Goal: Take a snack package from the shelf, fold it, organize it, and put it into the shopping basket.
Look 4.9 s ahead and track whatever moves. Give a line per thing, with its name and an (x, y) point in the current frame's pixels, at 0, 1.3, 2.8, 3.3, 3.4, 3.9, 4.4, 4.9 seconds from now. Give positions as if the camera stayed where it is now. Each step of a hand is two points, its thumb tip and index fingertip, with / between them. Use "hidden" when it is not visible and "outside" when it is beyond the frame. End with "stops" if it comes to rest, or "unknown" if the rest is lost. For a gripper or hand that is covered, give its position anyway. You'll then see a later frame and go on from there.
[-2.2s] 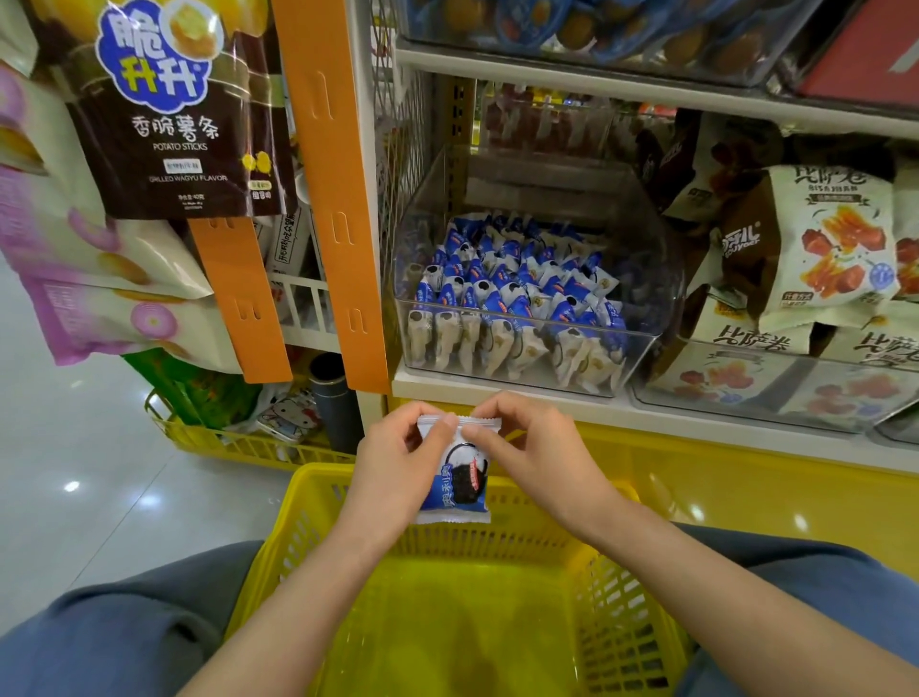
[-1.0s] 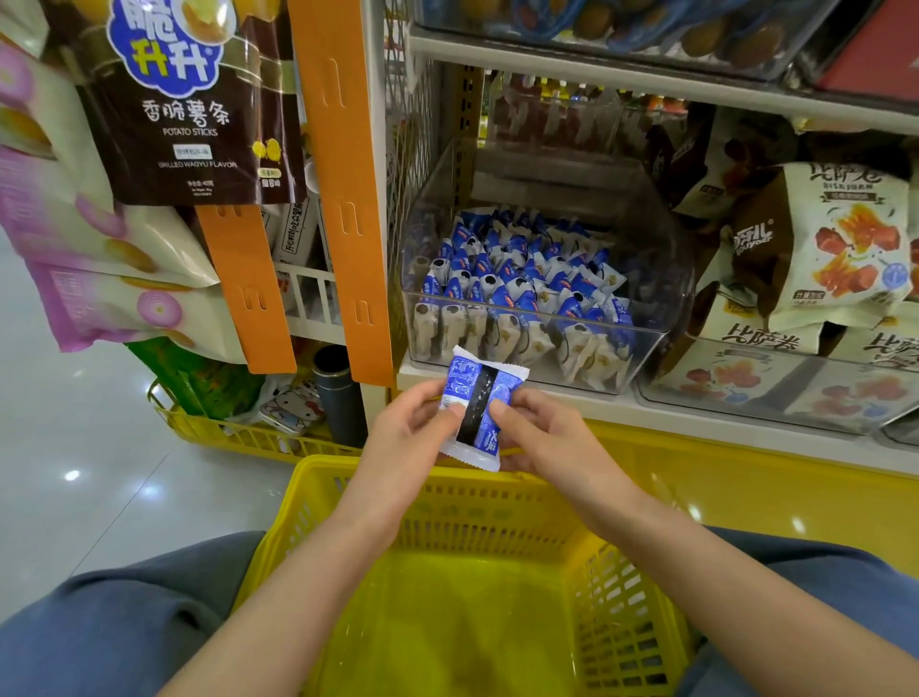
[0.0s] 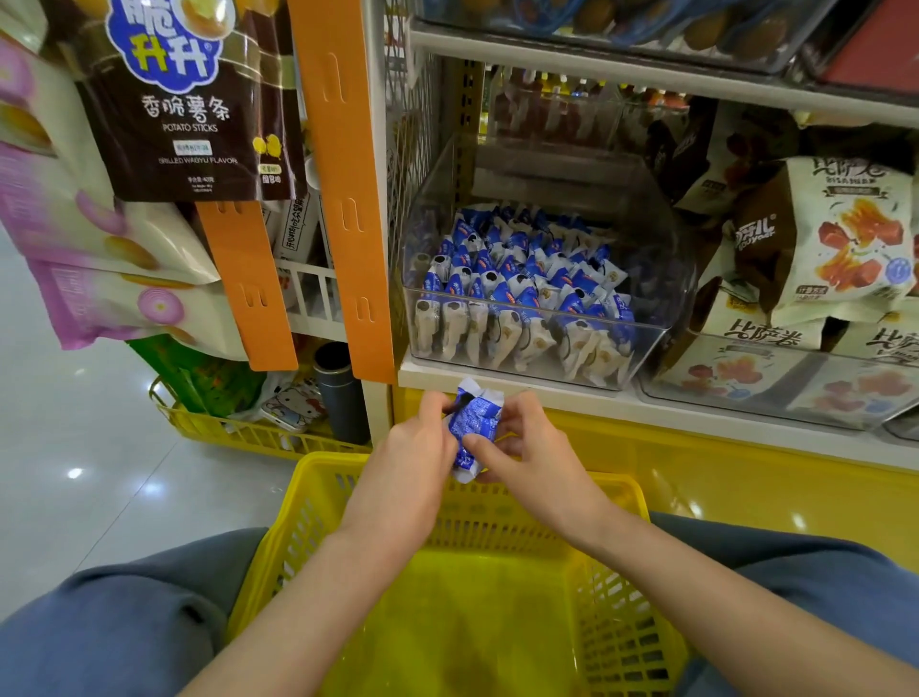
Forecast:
blue and white cookie packet: (474, 427) (458, 413) (448, 355) (449, 336) (447, 337) (454, 355) (463, 416) (485, 421)
blue and white cookie packet: (577, 336) (577, 336) (577, 336) (577, 336) (570, 324) (513, 365) (480, 458) (487, 473)
left hand: (454, 413)/(454, 392) (434, 400)/(460, 394) (455, 356)/(442, 330) (447, 337)/(437, 318) (442, 334)/(437, 317) (439, 355)/(450, 340) (467, 405)/(483, 414) (498, 418)/(484, 399)
right hand: (460, 436)/(484, 416) (448, 434)/(455, 379) (563, 284)/(558, 247) (553, 291)/(560, 301) (557, 279)/(561, 292) (537, 307)/(533, 315) (503, 401)/(493, 410) (496, 406)/(481, 399)

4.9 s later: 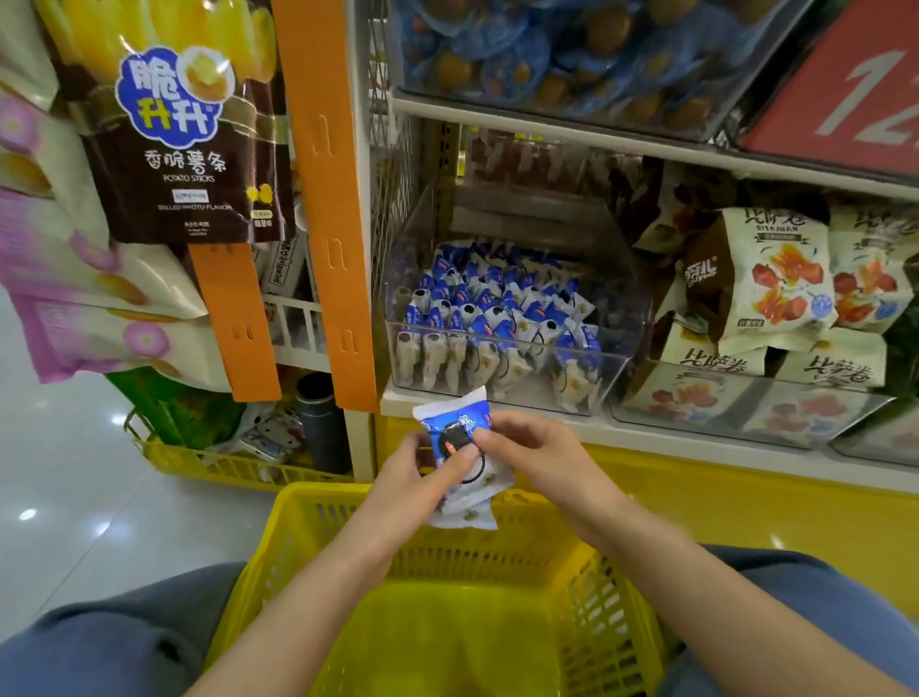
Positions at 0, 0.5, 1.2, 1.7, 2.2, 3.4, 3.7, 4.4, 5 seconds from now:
blue and white cookie packet: (464, 447) (569, 280) (557, 349) (537, 364) stops
blue and white cookie packet: (465, 496) (450, 430) (437, 399) (460, 441) (452, 486) (471, 493) (465, 492) (455, 441) (460, 435)
left hand: (476, 443)/(463, 425) (468, 435)/(441, 398) (459, 399)/(430, 375) (472, 458)/(456, 417) (448, 428)/(448, 450) (454, 436)/(463, 439) (449, 434)/(460, 447) (467, 446)/(465, 422) (440, 425)/(444, 410)
right hand: (473, 432)/(459, 426) (565, 272)/(580, 261) (516, 326)/(533, 349) (474, 412)/(473, 419) (452, 441)/(457, 444) (467, 433)/(464, 436) (456, 447)/(457, 443) (473, 424)/(466, 412) (459, 442)/(458, 424)

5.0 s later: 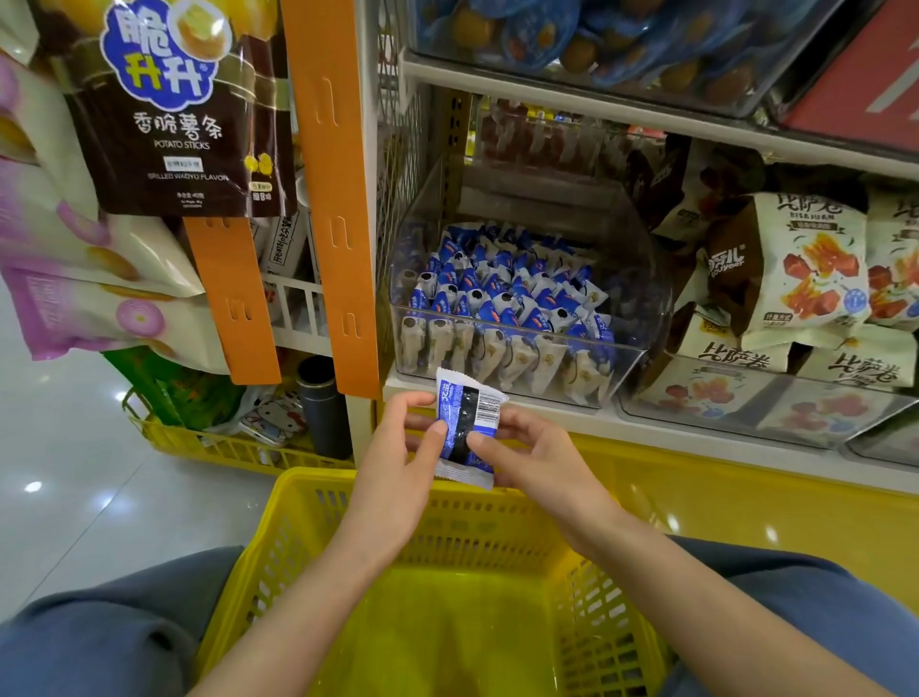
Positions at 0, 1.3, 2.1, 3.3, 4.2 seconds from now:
blue and white cookie packet: (467, 427) (474, 441) (455, 442) (469, 399) (448, 343)
left hand: (445, 415)/(450, 400) (463, 438)/(459, 397) (431, 421)/(443, 429) (463, 405)/(480, 405) (435, 340)/(441, 331)
right hand: (465, 434)/(464, 415) (458, 449)/(465, 416) (451, 443)/(451, 407) (481, 414)/(486, 397) (561, 321)/(573, 322)

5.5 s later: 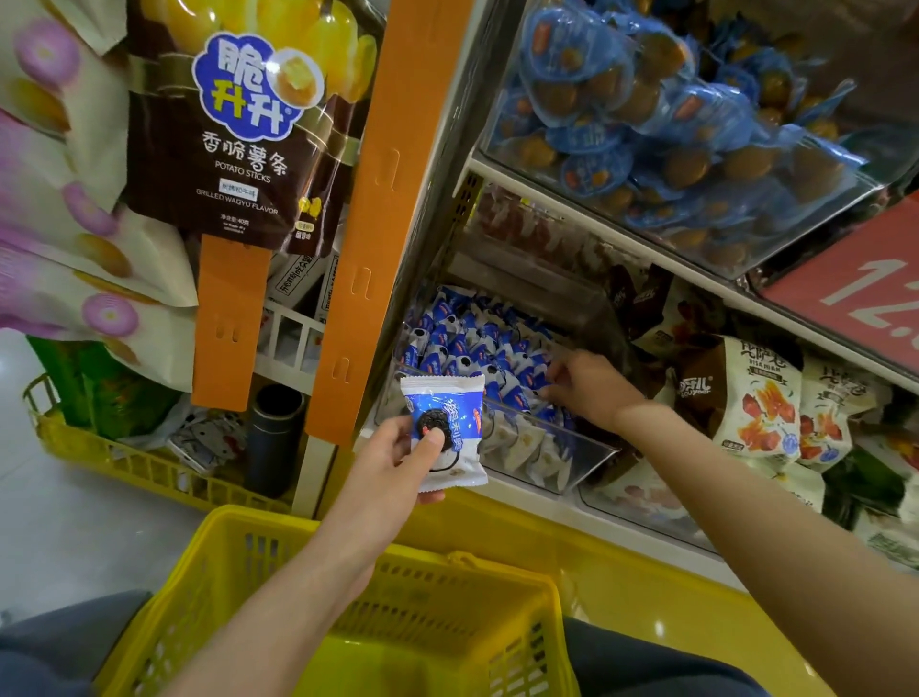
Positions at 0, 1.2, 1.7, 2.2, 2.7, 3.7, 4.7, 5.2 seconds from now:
blue and white cookie packet: (444, 430) (438, 410) (469, 447) (573, 372) (560, 423) (553, 443) stops
blue and white cookie packet: hidden (506, 417) (449, 500) (436, 452) (439, 455) (444, 492) (461, 483) (415, 493)
left hand: (432, 419)/(434, 412) (422, 409)/(453, 406) (449, 437)/(462, 435) (432, 426)/(430, 412) (437, 428)/(433, 412) (460, 482)/(463, 449) (454, 507)/(440, 476) (403, 463)/(406, 477)
right hand: (535, 392)/(545, 380) (524, 373)/(522, 360) (466, 414)/(463, 435) (575, 349)/(585, 363) (540, 410)/(558, 416) (464, 464)/(460, 457) (501, 465)/(498, 473) (427, 530)/(452, 466)

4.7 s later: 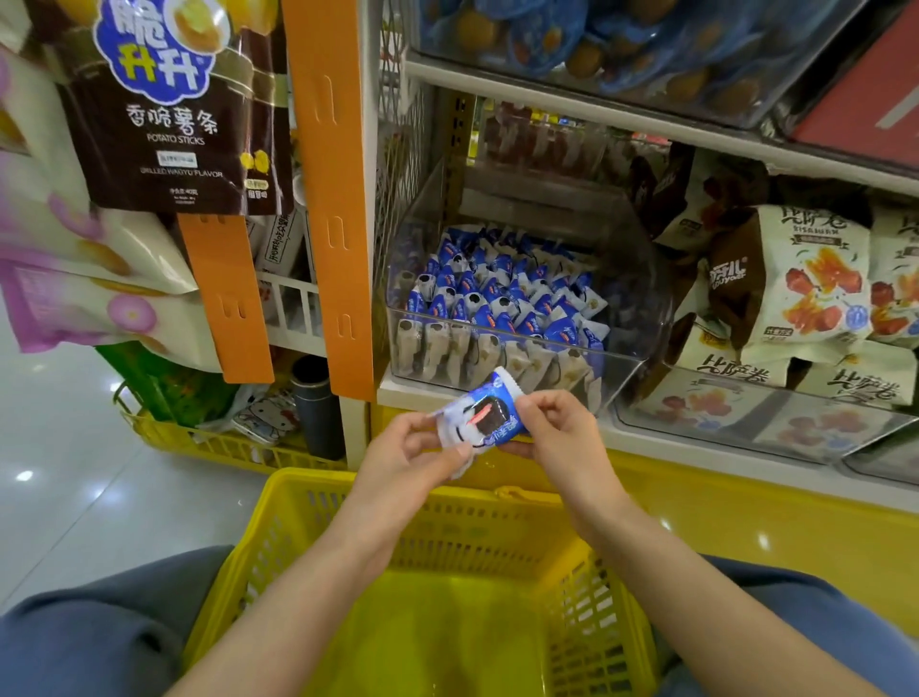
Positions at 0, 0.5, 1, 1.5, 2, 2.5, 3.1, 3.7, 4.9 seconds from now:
blue and white cookie packet: (481, 418) (430, 433) (450, 466) (464, 422) (447, 410) (462, 434) (450, 449) (460, 440) (451, 397)
left hand: (469, 440)/(454, 413) (411, 406)/(413, 417) (449, 416)/(452, 427) (415, 405)/(445, 430) (424, 407)/(439, 386) (473, 443)/(459, 405) (428, 419)/(446, 412) (447, 416)/(466, 407) (465, 410)/(450, 371)
right hand: (516, 394)/(513, 402) (448, 466)/(470, 403) (455, 429)/(455, 430) (486, 406)/(484, 400) (475, 411)/(475, 383) (466, 429)/(462, 413) (447, 442)/(452, 416) (440, 448)/(468, 396) (472, 431)/(469, 393)

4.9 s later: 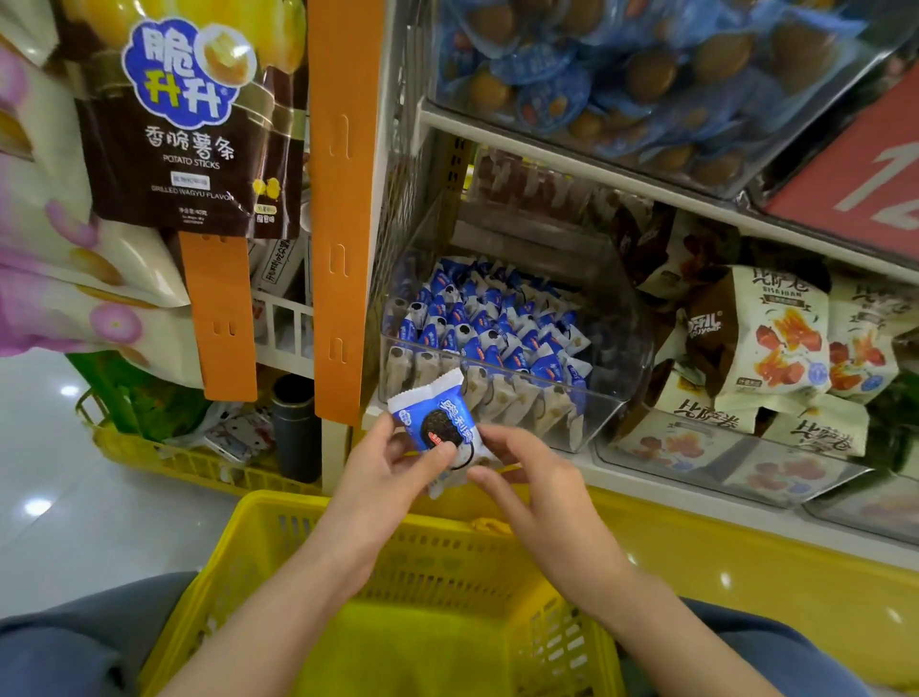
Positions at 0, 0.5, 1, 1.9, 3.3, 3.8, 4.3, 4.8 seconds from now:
blue and white cookie packet: (441, 428) (453, 377) (460, 369) (440, 434) (585, 329) (555, 347) (567, 321) (584, 357)
blue and white cookie packet: hidden hidden hidden (470, 439) (429, 391) (437, 388) (442, 394) (435, 389)
left hand: (454, 441)/(442, 402) (462, 387)/(445, 356) (469, 373)/(456, 348) (421, 397)/(448, 394) (422, 367)/(421, 353) (431, 367)/(431, 354) (435, 371)/(438, 363) (430, 365)/(428, 357)
right hand: (461, 463)/(459, 425) (562, 337)/(560, 328) (577, 327)/(569, 315) (478, 376)/(464, 377) (580, 319)/(598, 312) (558, 331)/(553, 347) (568, 304)/(575, 307) (568, 352)/(592, 352)

